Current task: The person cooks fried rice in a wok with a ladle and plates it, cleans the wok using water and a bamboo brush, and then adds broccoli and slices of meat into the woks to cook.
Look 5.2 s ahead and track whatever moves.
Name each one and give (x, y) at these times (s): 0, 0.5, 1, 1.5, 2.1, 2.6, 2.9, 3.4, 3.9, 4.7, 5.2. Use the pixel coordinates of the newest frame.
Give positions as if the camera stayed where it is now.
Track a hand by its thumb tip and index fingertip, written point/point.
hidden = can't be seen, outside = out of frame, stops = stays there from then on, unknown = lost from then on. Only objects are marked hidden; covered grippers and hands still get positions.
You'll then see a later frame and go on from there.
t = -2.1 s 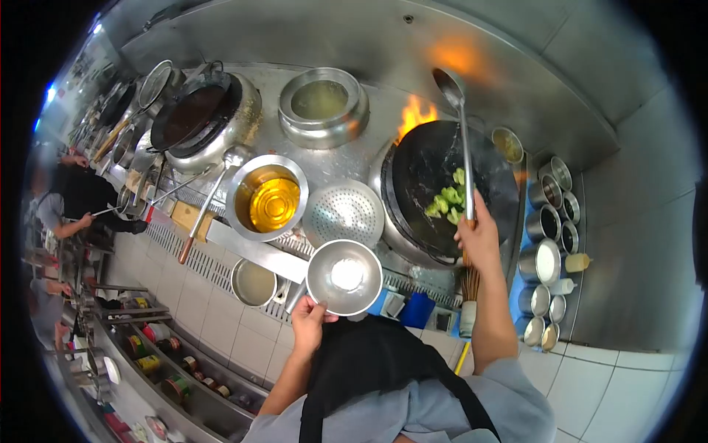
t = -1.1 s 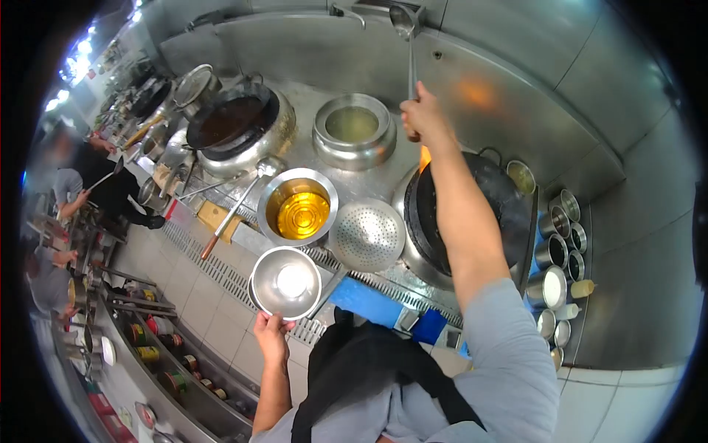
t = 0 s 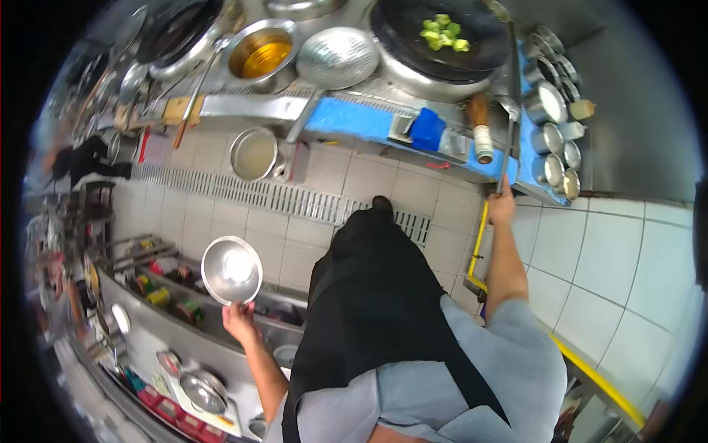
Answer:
long steel ladle with wooden grip: (509, 146) (491, 142) stops
empty steel bowl: (231, 270) (262, 279) (290, 285) (279, 269) (245, 287) (247, 420) (248, 429) (231, 424) (210, 418) hidden hidden
small steel meat bowl: (168, 362) (168, 362) (168, 362) (168, 362) (168, 362) (168, 362) (168, 362) (168, 362) (166, 360) (93, 193) (97, 148)
long metal tongs: (167, 95) (167, 95) (167, 95) (167, 95) (167, 95) (167, 95) (167, 95) (167, 95) (167, 95) (167, 95) (147, 97)
raw meat slices: (168, 363) (168, 363) (168, 363) (168, 363) (168, 363) (168, 363) (168, 363) (168, 363) (164, 358) (90, 191) (95, 146)
left hand: (236, 301)/(235, 301) (260, 302)/(262, 306) (293, 303)/(293, 302) (276, 284)/(276, 286) (250, 310)/(253, 311) (264, 425)/(267, 425) (260, 435)/(263, 434) (210, 426)/(217, 426) (172, 363)/(175, 359) (93, 208)/(92, 211) (93, 163)/(91, 164)
right hand: (495, 195)/(507, 178) (352, 168)/(352, 171) (338, 145)/(338, 148) (334, 146)/(336, 147) (345, 177)/(345, 175) (274, 200)/(273, 195) (240, 225)/(240, 218) (264, 210)/(266, 204) (168, 215)/(171, 210) (147, 103)/(158, 105) (128, 110)/(131, 109)

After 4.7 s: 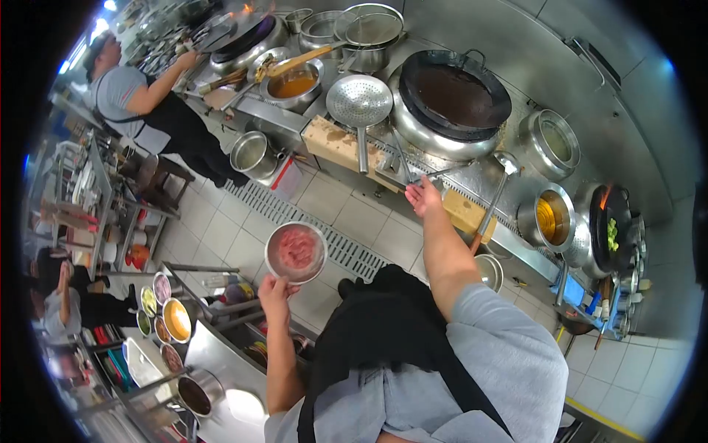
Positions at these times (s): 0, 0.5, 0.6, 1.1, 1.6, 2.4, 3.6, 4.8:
small steel meat bowl: (297, 253) (342, 185) (339, 172) (361, 116) (379, 102) (387, 105) (387, 97) (381, 96)
long metal tongs: (423, 168) (432, 170) (435, 187) (443, 159) (419, 156) (480, 103) (486, 118) (470, 95)
raw meat slices: (295, 248) (342, 183) (340, 171) (359, 115) (375, 95) (385, 106) (384, 100) (378, 100)
left hand: (286, 276)/(283, 280) (318, 202)/(314, 203) (317, 192)/(314, 193) (341, 129)/(336, 132) (358, 114)/(354, 114) (368, 116)/(366, 118) (372, 110)/(368, 111) (366, 112)/(363, 113)
right hand: (423, 174)/(420, 180) (428, 178)/(427, 178) (439, 201)/(438, 195) (432, 200)/(450, 181) (436, 176)/(442, 154) (491, 122)/(498, 110) (494, 137)/(502, 123) (473, 113)/(483, 98)

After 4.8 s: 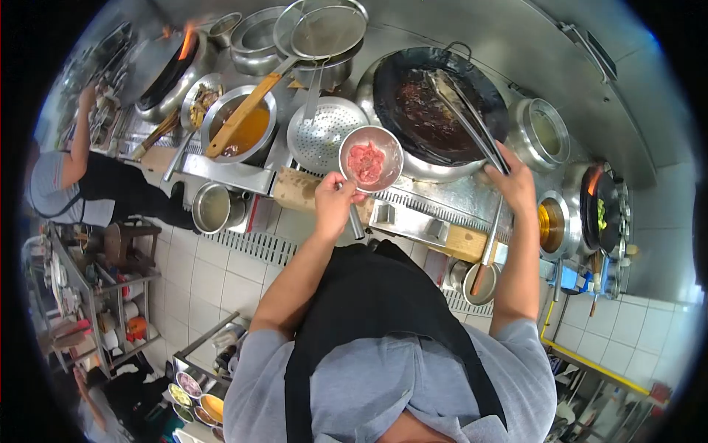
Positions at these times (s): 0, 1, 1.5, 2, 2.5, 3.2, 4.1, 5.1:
small steel meat bowl: (371, 158) (389, 143) (394, 140) (395, 143) (396, 136) (387, 129) (419, 115) (468, 114)
long metal tongs: (472, 124) (482, 159) (443, 184) (474, 131) (433, 176) (455, 148) (450, 164) (466, 169)
raw meat slices: (366, 162) (370, 147) (376, 144) (374, 146) (372, 137) (380, 133) (383, 118) (434, 92)
left hand: (354, 181)/(350, 185) (365, 164)/(360, 167) (368, 162)/(366, 167) (368, 162)/(365, 166) (370, 162)/(367, 165) (365, 149)/(362, 155) (384, 136)/(379, 140) (415, 122)/(408, 126)
right hand: (489, 171)/(498, 144) (494, 200)/(505, 179) (478, 227)/(480, 200) (488, 166)/(496, 147) (470, 218)/(472, 189) (487, 198)/(489, 172) (480, 206)/(482, 180) (489, 212)/(492, 189)

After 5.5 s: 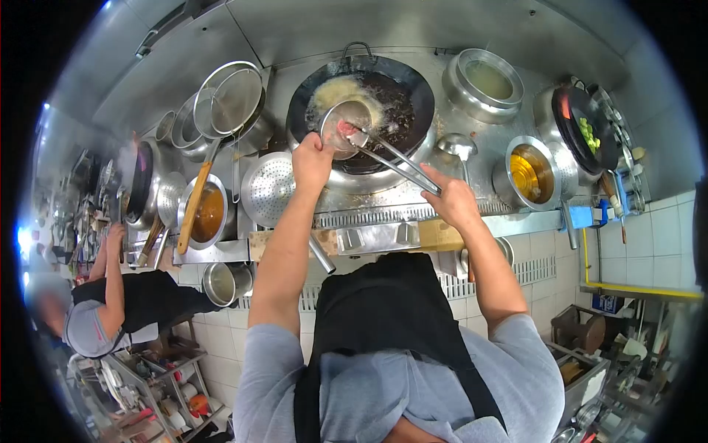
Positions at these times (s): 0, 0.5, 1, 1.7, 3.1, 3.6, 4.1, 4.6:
small steel meat bowl: (346, 128) (323, 123) (263, 243) (295, 282) outside stops
long metal tongs: (396, 159) (422, 154) (430, 190) (362, 221) (375, 218) stops
left hand: (327, 146)/(320, 152) (304, 146)/(297, 151) (269, 260)/(267, 263) (283, 279)/(279, 278) (456, 329)/(435, 324) (576, 302)/(571, 300) (635, 329)/(632, 331) (584, 268)/(581, 268)
right hand: (428, 194)/(425, 168) (445, 189)/(448, 164) (433, 248)/(453, 219) (374, 249)/(395, 227) (497, 379)/(499, 374) (512, 370)/(513, 365) (551, 357)/(548, 356) (573, 324)/(570, 323)

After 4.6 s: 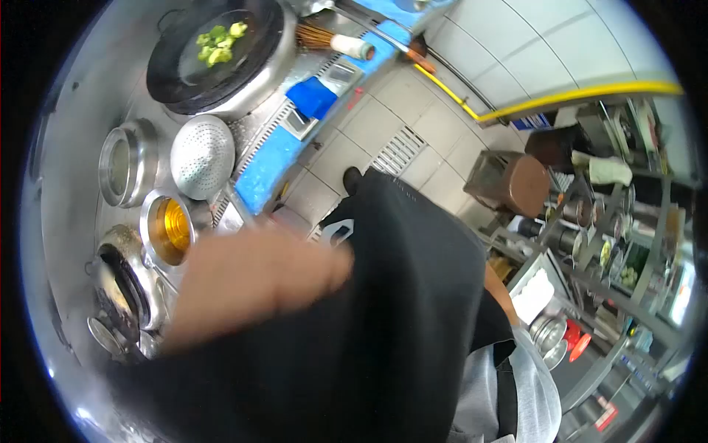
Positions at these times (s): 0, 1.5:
long steel ladle with wooden grip: (371, 28) (188, 42)
left hand: (331, 218)/(330, 218) (238, 191)/(250, 196)
right hand: (432, 243)/(433, 236) (238, 44)/(232, 44)

